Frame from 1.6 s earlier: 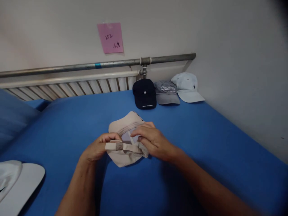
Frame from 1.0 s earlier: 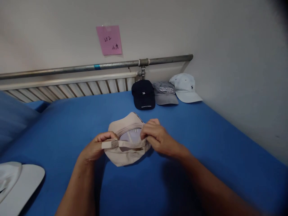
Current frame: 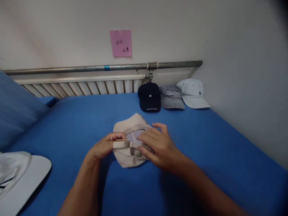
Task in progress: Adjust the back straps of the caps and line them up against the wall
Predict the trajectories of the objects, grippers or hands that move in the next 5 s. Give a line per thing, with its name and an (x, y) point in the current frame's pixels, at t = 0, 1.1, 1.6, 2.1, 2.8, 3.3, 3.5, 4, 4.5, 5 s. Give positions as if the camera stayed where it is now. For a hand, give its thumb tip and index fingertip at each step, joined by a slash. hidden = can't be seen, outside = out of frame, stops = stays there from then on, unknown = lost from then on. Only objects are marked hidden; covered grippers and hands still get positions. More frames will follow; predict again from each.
left hand: (128, 141)/(125, 145) (133, 148)/(129, 151) (133, 146)/(132, 143) (133, 151)/(127, 150) (133, 152)/(127, 149) (133, 149)/(128, 149) (133, 152)/(133, 146) (131, 151)/(131, 147) (132, 145)/(132, 139) (134, 148)/(132, 138)
right hand: (139, 147)/(137, 143) (132, 153)/(130, 146) (136, 149)/(134, 145) (134, 151)/(134, 149) (134, 147)/(140, 152) (136, 147)/(131, 143) (135, 149)/(136, 149) (136, 150)/(138, 151) (138, 145)/(140, 149) (140, 147)/(143, 150)

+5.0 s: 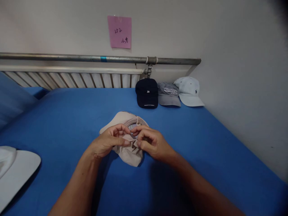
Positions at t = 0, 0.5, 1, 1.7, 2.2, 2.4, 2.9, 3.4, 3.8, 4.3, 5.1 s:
left hand: (131, 143)/(129, 133) (133, 145)/(131, 134) (132, 142)/(128, 134) (133, 138)/(127, 133) (132, 139)/(127, 134) (128, 135)/(124, 131) (133, 136)/(127, 134) (129, 135)/(128, 131) (133, 143)/(131, 140) (132, 141)/(128, 144) (133, 139)/(135, 137)
right hand: (137, 142)/(140, 146) (138, 145)/(140, 149) (135, 142)/(136, 147) (134, 140)/(134, 143) (132, 140)/(133, 141) (136, 142)/(133, 137) (137, 140)/(137, 138) (138, 140)/(138, 139) (136, 143)/(137, 144) (139, 142)/(136, 141) (143, 143)/(137, 145)

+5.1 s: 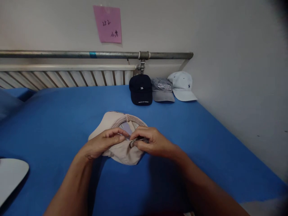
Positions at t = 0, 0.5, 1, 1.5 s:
left hand: (126, 139)/(128, 136) (125, 140)/(125, 136) (126, 139)/(126, 138) (124, 143)/(126, 147)
right hand: (136, 142)/(130, 144) (135, 141)/(129, 143) (135, 140)/(130, 142) (140, 136)/(134, 134)

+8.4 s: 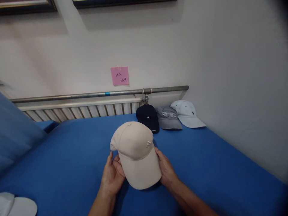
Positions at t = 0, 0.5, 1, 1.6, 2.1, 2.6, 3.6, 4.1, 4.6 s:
beige baseball cap: (135, 153) (137, 151) (130, 160) (121, 119) (127, 121) stops
left hand: (116, 152)/(124, 151) (123, 157)/(123, 150) (111, 161)/(112, 154) (115, 126)/(114, 122) (120, 126)/(118, 123) (129, 128)/(121, 124) (127, 132)/(127, 124) (123, 141)/(118, 129) outside/(38, 199)
right hand: (154, 147)/(151, 151) (153, 145)/(148, 145) (149, 149)/(146, 144) (145, 157)/(141, 156) (146, 159)/(140, 158) (145, 160)/(140, 158) (144, 159)/(140, 159) (143, 157)/(140, 158) (141, 160)/(138, 161)

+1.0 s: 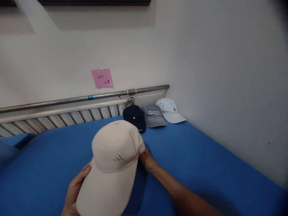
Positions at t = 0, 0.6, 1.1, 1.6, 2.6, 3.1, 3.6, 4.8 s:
beige baseball cap: (113, 165) (106, 123) (113, 124) (114, 122) (114, 122) (112, 123) stops
white cap with black CK logo: outside outside outside outside outside outside outside (126, 189)
left hand: (94, 170)/(95, 161) (100, 131)/(99, 127) (106, 129)/(104, 126) (116, 131)/(107, 128) (113, 135)/(113, 127) (110, 145)/(103, 134) outside (92, 169)/(97, 168)
right hand: (133, 150)/(131, 146) (130, 159)/(126, 159) (132, 161)/(126, 160) (131, 161)/(125, 161) (131, 161)/(125, 161) (128, 159)/(125, 161) (126, 162)/(124, 163) (136, 162)/(131, 152)

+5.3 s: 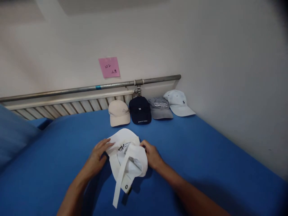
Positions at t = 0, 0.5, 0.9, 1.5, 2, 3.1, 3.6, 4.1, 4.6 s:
white cap with black CK logo: (127, 158) (128, 144) (125, 148) (129, 157) (126, 157) stops
left hand: (107, 156)/(114, 145) (118, 145)/(122, 144) (116, 146)/(118, 149) (121, 153)/(119, 159) (114, 153)/(115, 156) (120, 157)/(119, 158) (123, 154)/(122, 157) (119, 155)/(120, 155) (118, 154)/(117, 152)
right hand: (139, 150)/(141, 151) (140, 148)/(142, 150) (148, 148)/(143, 147) (135, 161)/(137, 165) (144, 151)/(142, 152) (135, 154)/(135, 148) (126, 158)/(126, 157) (130, 151)/(130, 155) (126, 173)/(126, 173)

